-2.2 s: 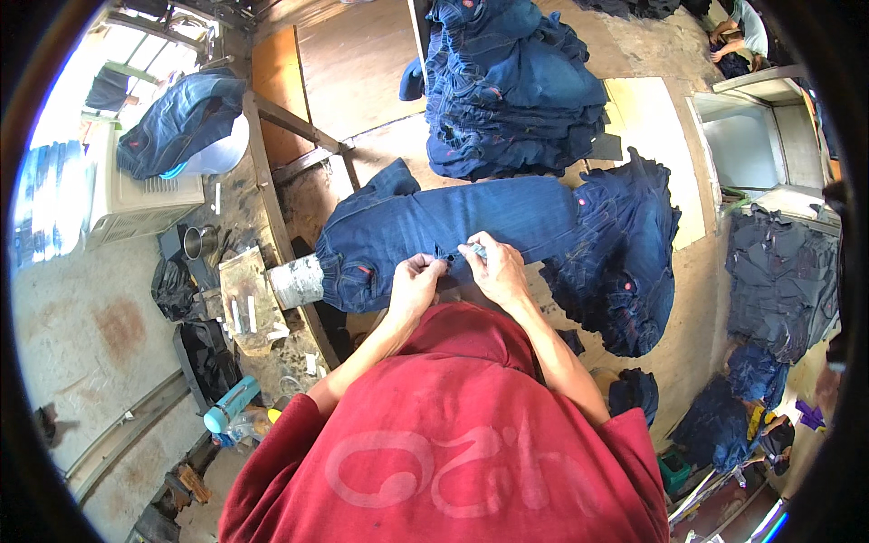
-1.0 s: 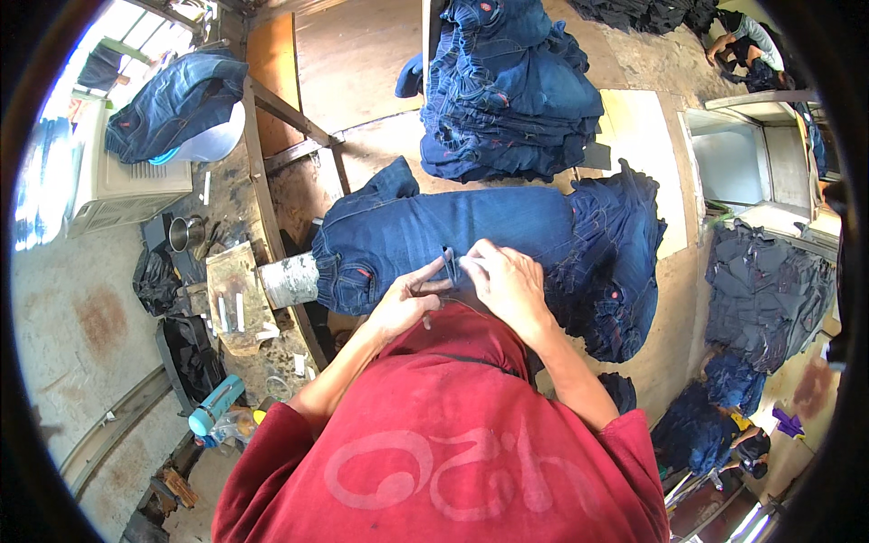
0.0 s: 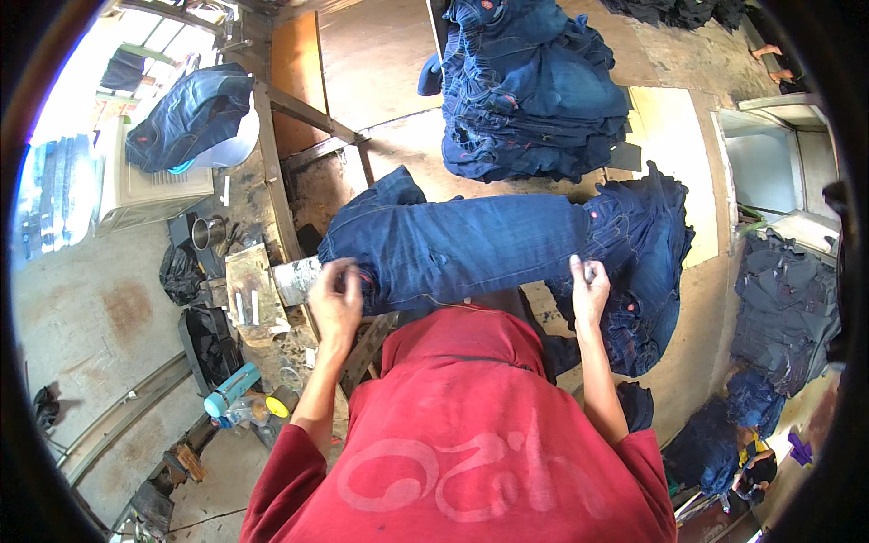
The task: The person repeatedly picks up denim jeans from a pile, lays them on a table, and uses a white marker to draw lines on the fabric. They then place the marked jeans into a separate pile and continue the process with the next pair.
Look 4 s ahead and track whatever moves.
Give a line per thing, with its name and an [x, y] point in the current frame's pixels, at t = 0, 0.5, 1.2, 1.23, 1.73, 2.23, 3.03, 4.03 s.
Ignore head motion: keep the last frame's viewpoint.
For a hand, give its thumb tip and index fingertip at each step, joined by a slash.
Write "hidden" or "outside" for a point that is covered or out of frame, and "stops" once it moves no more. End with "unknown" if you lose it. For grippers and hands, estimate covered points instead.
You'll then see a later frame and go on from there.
blue denim jeans: [455, 248] [448, 237] [447, 242] [447, 243] [452, 240] [452, 242] [684, 203] [532, 71]
blue denim jeans: [649, 271] [649, 271] [649, 271] [649, 271] [649, 271] [649, 271] [649, 271] [664, 288]
small white marker: [464, 274] [467, 268] [476, 263] [475, 262] [465, 272] [676, 309] [798, 333] [662, 324]
left hand: [357, 268]/[356, 262] [447, 273]/[434, 256] [426, 288]/[437, 292] [425, 291]/[437, 292] [425, 319]/[436, 262] [325, 219]/[304, 237] [679, 136]/[661, 98] [560, 147]/[561, 142]
right hand: [567, 256]/[572, 270] [467, 262]/[467, 253] [468, 267]/[473, 264] [470, 267]/[475, 265] [466, 274]/[478, 278] [591, 244]/[576, 263] [804, 302]/[799, 305] [647, 330]/[663, 326]

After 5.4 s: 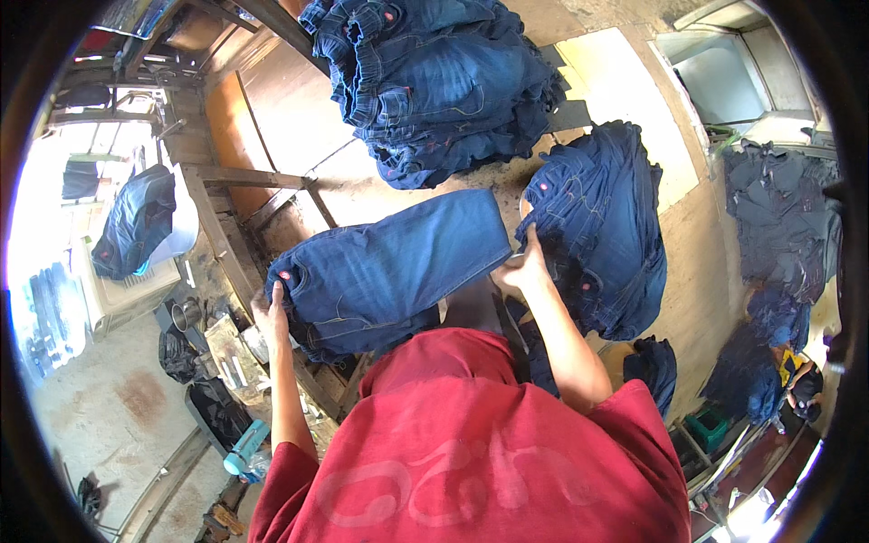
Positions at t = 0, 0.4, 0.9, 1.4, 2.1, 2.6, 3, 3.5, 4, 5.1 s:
blue denim jeans: [387, 269] [417, 257] [398, 271] [382, 275] [382, 281] [381, 270] [373, 261] stops
small white marker: hidden hidden [568, 228] [494, 212] [493, 260] [410, 255] [405, 239] [404, 234] [415, 251] [414, 237]
left hand: [276, 283]/[258, 288] [484, 275]/[486, 228] [521, 265]/[524, 229] [518, 283]/[517, 251] [417, 254]/[383, 187] [408, 219]/[387, 211] [413, 212]/[395, 211] [417, 213]/[398, 215] stops
right hand: [536, 217]/[504, 238] [607, 172]/[595, 175] [520, 194]/[529, 193] [439, 218]/[443, 199] [491, 265]/[497, 255] [413, 265]/[410, 256] [404, 247]/[406, 249] [406, 241]/[406, 242] [418, 261]/[414, 254] [414, 246]/[417, 248]

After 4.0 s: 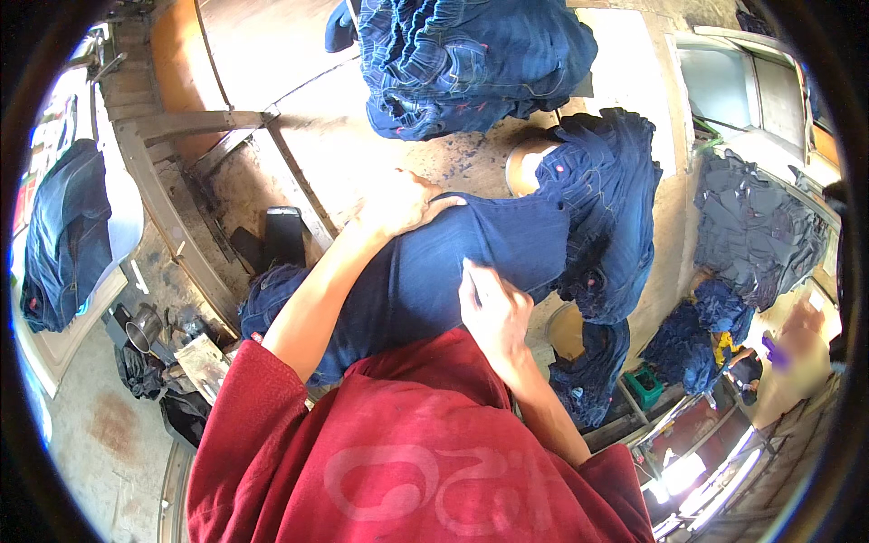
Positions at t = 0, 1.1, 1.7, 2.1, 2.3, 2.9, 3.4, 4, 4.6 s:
blue denim jeans: [418, 274] [422, 275] [419, 276] [417, 286] [410, 286] [432, 259] [407, 279] [409, 273] [411, 271]
small white marker: [467, 263] [466, 246] [468, 250] [525, 259] [582, 248] [616, 201] [388, 296] [390, 275] [393, 282]
left hand: [459, 205]/[429, 200] [460, 205]/[430, 198] [460, 205]/[430, 198] [374, 261]/[347, 242] [313, 283]/[288, 251] [386, 261]/[376, 230] [384, 270]/[378, 248] [384, 249]/[377, 232] [386, 247]/[377, 232]
right hand: [469, 276]/[468, 269] [465, 257]/[470, 261] [470, 260]/[473, 257] [500, 265]/[528, 246] [562, 232]/[596, 235] [602, 191]/[602, 207] [392, 303]/[390, 300] [390, 285]/[393, 288] [392, 286]/[396, 290]

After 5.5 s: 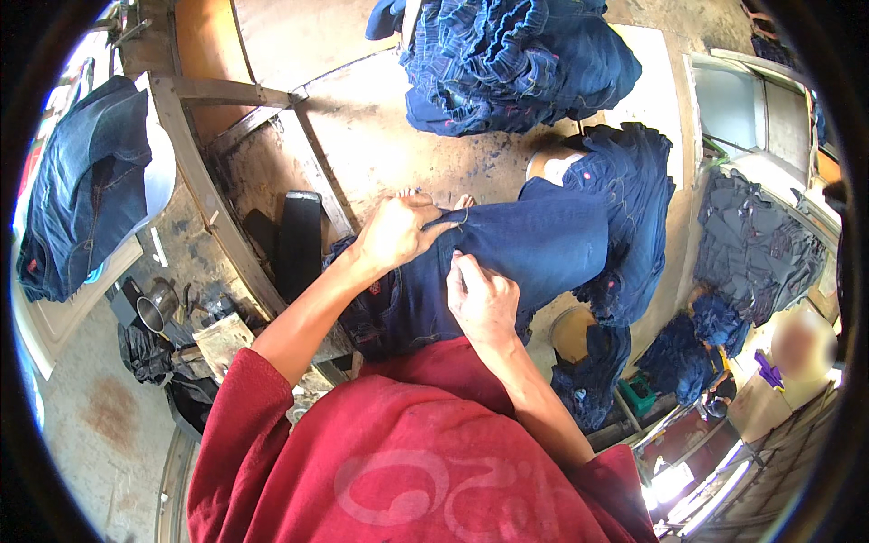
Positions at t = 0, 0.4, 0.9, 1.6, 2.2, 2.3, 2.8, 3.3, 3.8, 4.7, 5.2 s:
blue denim jeans: [468, 258] [467, 258] [466, 258] [469, 259] [469, 261] [469, 259] [467, 260] [470, 257] [471, 252] [475, 271] [480, 285]
small white marker: [458, 255] [461, 259] [464, 269] [467, 276] [467, 271] [467, 275] [468, 266] [460, 271] [454, 251] [573, 286] [521, 303]
left hand: [447, 231]/[436, 214] [448, 228]/[439, 210] [447, 223]/[441, 209] [443, 223]/[441, 208] [445, 220]/[438, 210] [446, 220]/[437, 211] [445, 218]/[440, 206] [446, 217]/[435, 208] [449, 222]/[437, 210] [414, 330]/[423, 306] [437, 367]/[442, 341]
right hand: [457, 270]/[459, 263] [463, 268]/[463, 268] [462, 279]/[464, 280] [467, 282]/[469, 282] [468, 280]/[469, 280] [467, 280]/[471, 282] [468, 275]/[471, 282] [461, 277]/[465, 282] [455, 266]/[458, 263] [561, 284]/[573, 275] [507, 296]/[507, 305]

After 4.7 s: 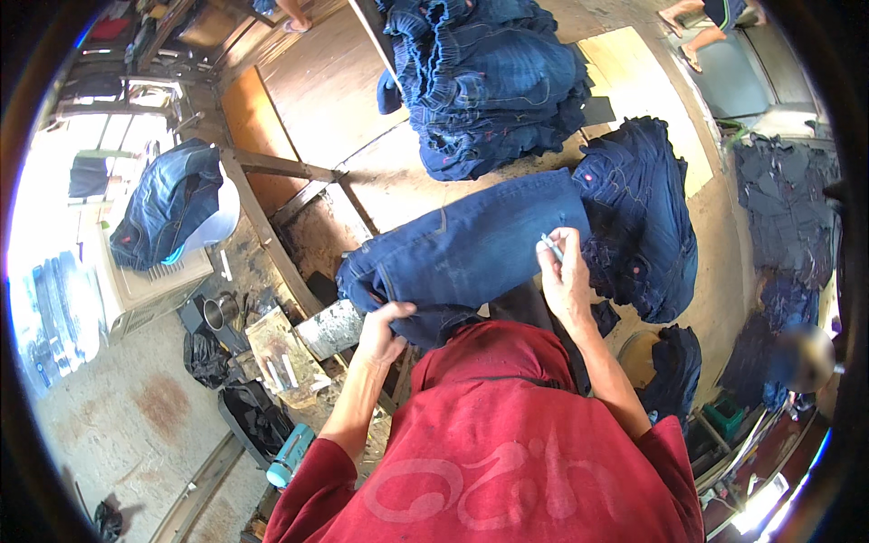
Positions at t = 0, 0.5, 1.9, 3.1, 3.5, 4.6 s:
blue denim jeans: [459, 251] [464, 261] [456, 263] [454, 269] [449, 267] [457, 257]
small white marker: [551, 246] [512, 278] [506, 285] [452, 337] [434, 319] [574, 227]
left hand: [411, 304]/[423, 290] [434, 338]/[442, 319] [422, 342]/[433, 319] [424, 342]/[429, 317] [422, 335]/[424, 307] [348, 269]/[314, 276]
right hand: [537, 245]/[549, 236] [494, 270]/[503, 284] [488, 279]/[497, 287] [451, 338]/[466, 342] [438, 317]/[453, 319] [558, 223]/[569, 225]

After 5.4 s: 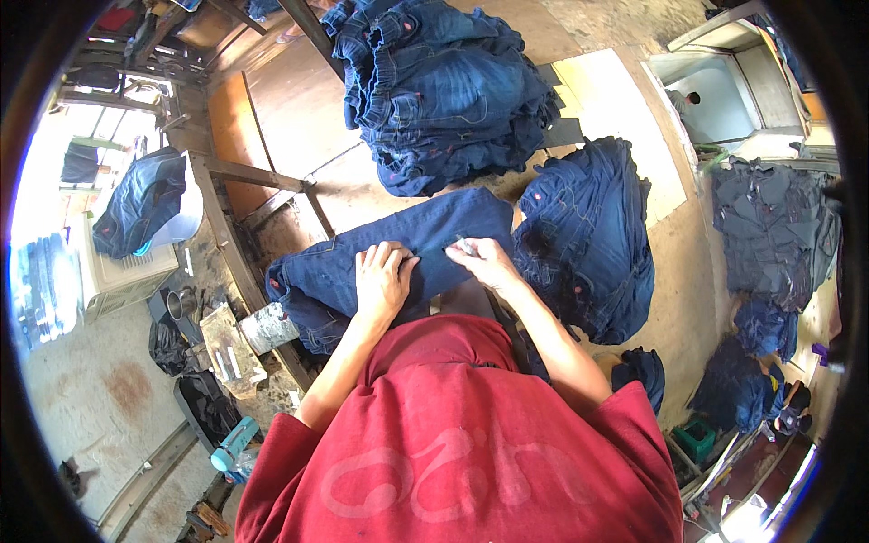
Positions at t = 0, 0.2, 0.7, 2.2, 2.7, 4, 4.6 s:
blue denim jeans: [387, 258] [385, 258] [385, 262] [390, 262] [389, 260] [393, 260] [427, 255]
small white marker: [462, 246] [465, 245] [475, 257] [488, 255] [488, 252] hidden [564, 220]
left hand: [414, 261]/[407, 257] [414, 261]/[406, 257] [466, 275]/[464, 256] [447, 267]/[450, 274] [449, 285]/[452, 272] [290, 293]/[273, 286] [389, 327]/[364, 317]
right hand: [449, 251]/[457, 259] [446, 253]/[450, 254] [456, 259]/[464, 265] [473, 257]/[484, 265] [488, 248]/[495, 250] [520, 248]/[512, 262] [554, 211]/[559, 233]

